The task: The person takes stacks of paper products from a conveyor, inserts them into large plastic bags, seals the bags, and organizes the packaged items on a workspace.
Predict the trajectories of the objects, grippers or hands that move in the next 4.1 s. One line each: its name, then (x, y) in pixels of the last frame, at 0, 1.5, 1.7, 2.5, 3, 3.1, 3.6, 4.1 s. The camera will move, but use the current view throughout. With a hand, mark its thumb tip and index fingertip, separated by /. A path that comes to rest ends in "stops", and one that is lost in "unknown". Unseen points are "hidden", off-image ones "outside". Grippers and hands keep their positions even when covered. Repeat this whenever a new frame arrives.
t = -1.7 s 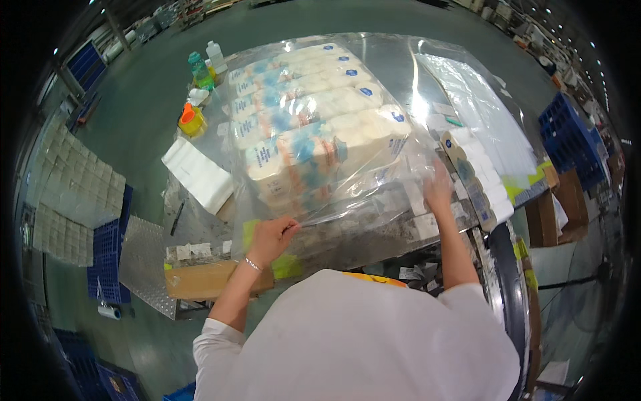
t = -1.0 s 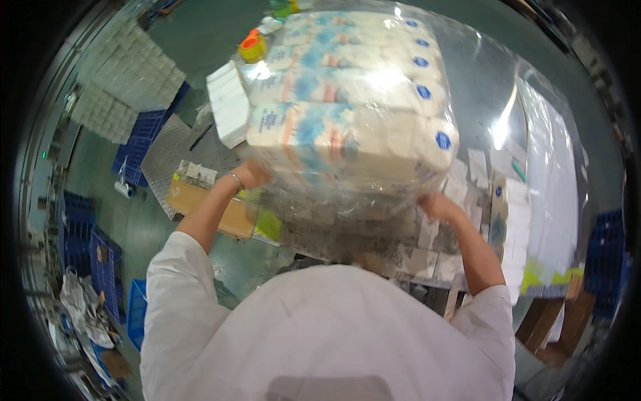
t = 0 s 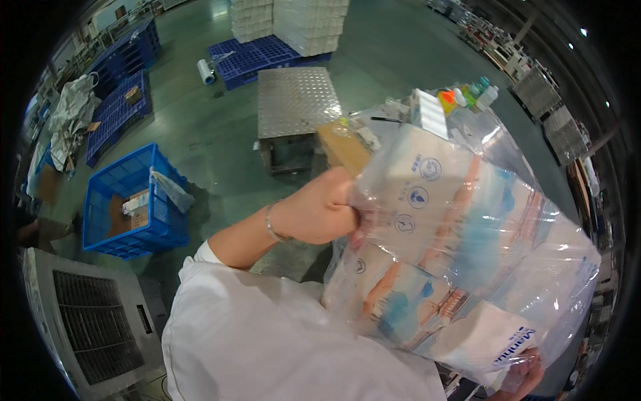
clear bag filled with tissue packs: (466, 251) (302, 69) (308, 77) (331, 93) stops
long pack of toilet rolls: (516, 331) (516, 331) (516, 331) (516, 331) (516, 331) (516, 331) (516, 319) (519, 307)
left hand: (348, 218)/(360, 235) (263, 52)/(263, 54) (277, 56)/(278, 57) (322, 193)/(338, 203) (425, 259)/(432, 257) (442, 276)/(448, 275) (490, 305)/(486, 302) (504, 304)/(492, 305)
right hand: (527, 359)/(526, 356) (347, 90)/(345, 90) (343, 97)/(341, 103) (294, 314)/(303, 318) (416, 342)/(422, 341) (436, 358)/(441, 357) (506, 339)/(505, 348) (501, 326)/(492, 320)

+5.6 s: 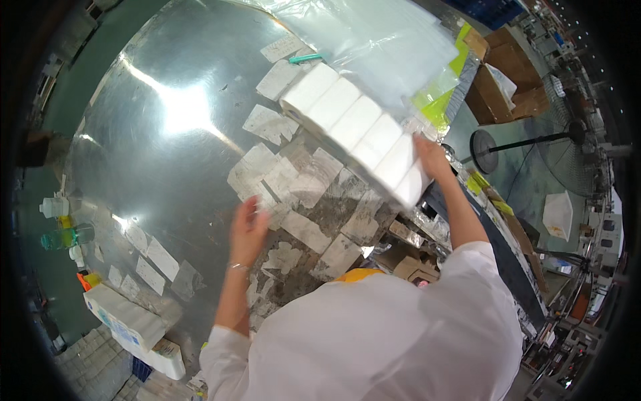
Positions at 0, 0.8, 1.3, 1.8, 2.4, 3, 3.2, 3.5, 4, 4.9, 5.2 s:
long pack of toilet rolls: (359, 132) (296, 121) (287, 111) (297, 85) (292, 61) (307, 51) stops
large clear plastic bag: (371, 45) (371, 45) (371, 45) (371, 45) (351, 15) (364, 12) (352, 5) (347, 3) (326, 53) (221, 241) (219, 255)
left hand: (264, 215)/(255, 200) (254, 134)/(271, 134) (259, 139)/(284, 133) (296, 145)/(277, 135) (302, 107)/(289, 107) (316, 115)/(313, 116) (293, 143)/(297, 144) (262, 194)/(266, 194) (238, 172)/(247, 150) (185, 288)/(199, 267) (178, 291)/(183, 276)
right hand: (416, 139)/(419, 150) (363, 140)/(352, 120) (367, 130)/(363, 129) (372, 113)/(366, 118) (380, 52)/(391, 41) (420, 38)/(423, 41) (420, 13)/(422, 17) outside (255, 154)/(255, 154) (268, 243)/(257, 239) (281, 228)/(275, 226)

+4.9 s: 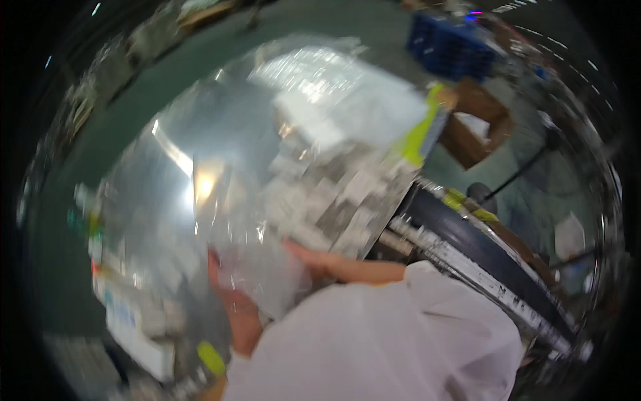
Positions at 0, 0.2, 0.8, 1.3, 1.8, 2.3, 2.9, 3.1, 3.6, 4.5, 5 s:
large clear plastic bag: (245, 236) (239, 251) (263, 227) (272, 206) (229, 243) (259, 239) (268, 230) (231, 206) (216, 183) (217, 237) (211, 237)
large clear plastic bag: (351, 95) (351, 95) (351, 95) (351, 95) (351, 95) (351, 95) (351, 95) (351, 95) (351, 95) (354, 89) (348, 83)
left hand: (212, 248)/(230, 231) (198, 272)/(207, 258) (218, 264)/(213, 263) (216, 251)/(191, 251) (260, 255)/(265, 258) (151, 276)/(152, 275) (184, 249)/(179, 241) (129, 237)/(124, 228) (73, 236)/(70, 233) (213, 313)/(212, 309) (210, 310)/(193, 314)
right hand: (282, 248)/(272, 253) (293, 224)/(288, 227) (332, 186)/(311, 190) (306, 215)/(301, 220) (277, 255)/(271, 251) (360, 187)/(367, 186) (280, 141)/(271, 137) (296, 103)/(271, 89) (317, 68)/(307, 54) (378, 120)/(381, 118) (340, 87)/(339, 83)

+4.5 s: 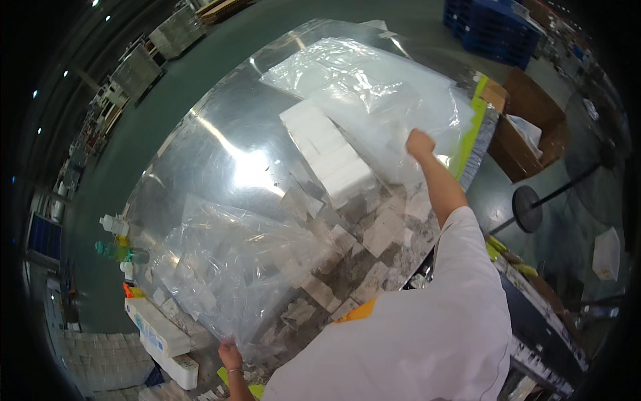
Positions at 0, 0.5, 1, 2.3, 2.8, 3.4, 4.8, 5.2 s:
long pack of toilet rolls: (156, 327) (156, 327) (156, 327) (156, 327) (156, 327) (156, 327) (157, 322) (170, 355)
long pack of toilet rolls: (325, 152) (325, 152) (325, 153) (295, 319) (204, 285) (180, 287) (202, 257) (202, 257)
large clear plastic bag: (235, 271) (231, 269) (233, 236) (213, 280) (215, 315) (222, 293) (244, 281) (244, 281)
large clear plastic bag: (376, 100) (370, 91) (350, 109) stops
left hand: (232, 341)/(232, 337) (228, 341)/(214, 343) (300, 199)/(292, 191) (219, 296)/(218, 285) (277, 376)/(275, 359) (267, 365)/(270, 353) (168, 320)/(156, 331) (177, 373)/(178, 361)
right hand: (410, 135)/(415, 131) (363, 91)/(362, 85) (353, 151)/(351, 150) (344, 277)/(333, 285) (209, 264)/(220, 241) (199, 291)/(173, 287) (344, 332)/(339, 318) (261, 360)/(256, 347)

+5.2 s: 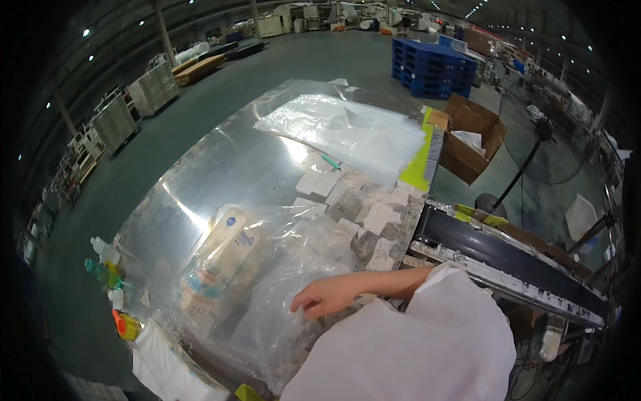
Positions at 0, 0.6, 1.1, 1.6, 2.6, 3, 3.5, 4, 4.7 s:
long pack of toilet rolls: (175, 369) (224, 301) (288, 301) (281, 290) (274, 302) (271, 301) (267, 317) (284, 307) (285, 301)
left hand: (185, 390)/(184, 378) (245, 357)/(225, 334) (276, 309)/(246, 280) (268, 293)/(244, 275) (271, 332)/(234, 298) (258, 316)/(208, 295) (207, 307)/(212, 305) (216, 275)/(224, 276) (258, 288)/(241, 284)
right hand: (307, 317)/(297, 312) (268, 329)/(238, 278) (293, 292)/(275, 239) (304, 288)/(277, 235) (291, 304)/(252, 262) (281, 293)/(249, 264) (232, 263)/(241, 262) (257, 247)/(264, 246) (290, 275)/(272, 253)

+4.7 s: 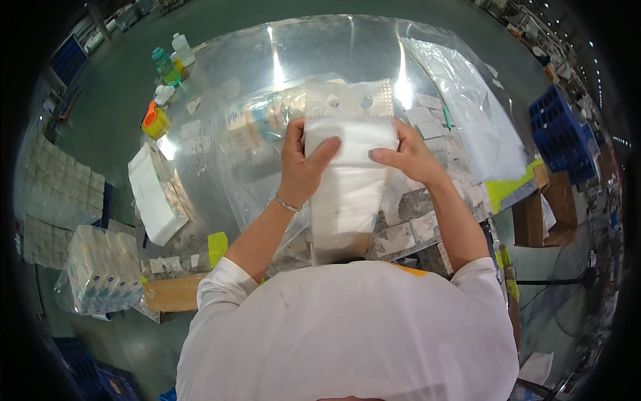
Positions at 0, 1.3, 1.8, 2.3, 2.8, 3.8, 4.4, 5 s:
long pack of toilet rolls: (348, 170) (323, 183) (327, 193) (278, 222) (358, 234) (316, 216) (284, 203) (272, 195)
left hand: (335, 139)/(320, 124) (299, 145)/(297, 124) (287, 171)/(281, 139) (265, 242)/(253, 201) (295, 258)/(285, 213) (355, 151)/(352, 153) (257, 189)/(248, 174) (207, 150)/(222, 157)
right hand: (373, 154)/(369, 125) (357, 126)/(353, 114) (335, 186)/(343, 132) (308, 240)/(316, 190) (317, 244)/(314, 212) (348, 225)/(351, 159) (302, 150)/(313, 157) (283, 127)/(281, 137)

